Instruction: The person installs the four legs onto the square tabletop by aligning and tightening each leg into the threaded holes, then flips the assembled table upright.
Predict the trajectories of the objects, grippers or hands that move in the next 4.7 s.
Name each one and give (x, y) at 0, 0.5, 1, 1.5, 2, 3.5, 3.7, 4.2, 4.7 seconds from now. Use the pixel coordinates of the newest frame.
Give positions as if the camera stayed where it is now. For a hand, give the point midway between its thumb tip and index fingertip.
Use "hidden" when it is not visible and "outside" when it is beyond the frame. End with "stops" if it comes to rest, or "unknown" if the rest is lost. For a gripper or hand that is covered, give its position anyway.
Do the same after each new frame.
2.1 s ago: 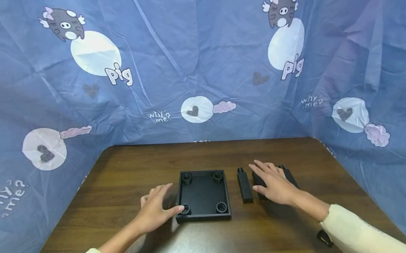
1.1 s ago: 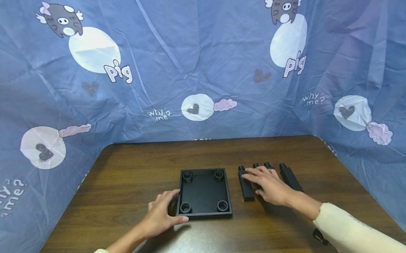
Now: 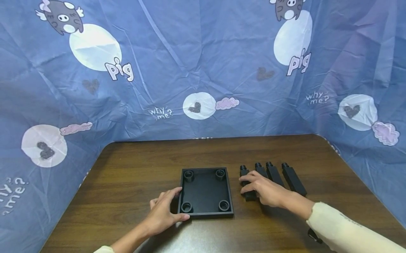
black square table leg: (247, 183) (247, 184) (245, 182) (243, 175) (240, 163) (201, 157) (197, 157) (193, 157) (190, 162)
right hand: (246, 189) (246, 190) (241, 181) (241, 170) (238, 157) (201, 149) (197, 148) (193, 148) (190, 152)

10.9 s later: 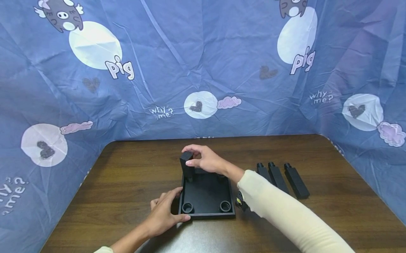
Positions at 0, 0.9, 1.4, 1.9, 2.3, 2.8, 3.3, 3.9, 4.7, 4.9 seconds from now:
right hand: (183, 156) (185, 156) (185, 156) (186, 156) (185, 154) (183, 154) (185, 153) (200, 155) (230, 161) (237, 164)

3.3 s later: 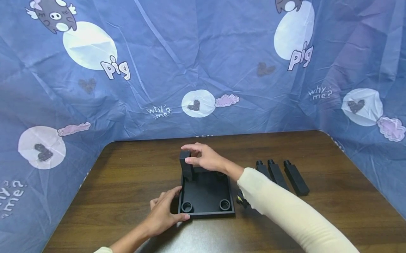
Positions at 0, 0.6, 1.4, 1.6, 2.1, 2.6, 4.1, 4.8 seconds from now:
right hand: (183, 153) (198, 154) (228, 160) (236, 163) (253, 174) (263, 179) (262, 187) (260, 176)

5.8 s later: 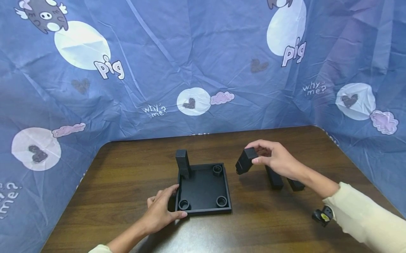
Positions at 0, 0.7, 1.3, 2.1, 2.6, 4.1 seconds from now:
black square table leg: (246, 161) (239, 156) (228, 155) (219, 158) stops
right hand: (245, 153) (239, 146) (226, 146) (216, 149) (213, 151) (211, 149)

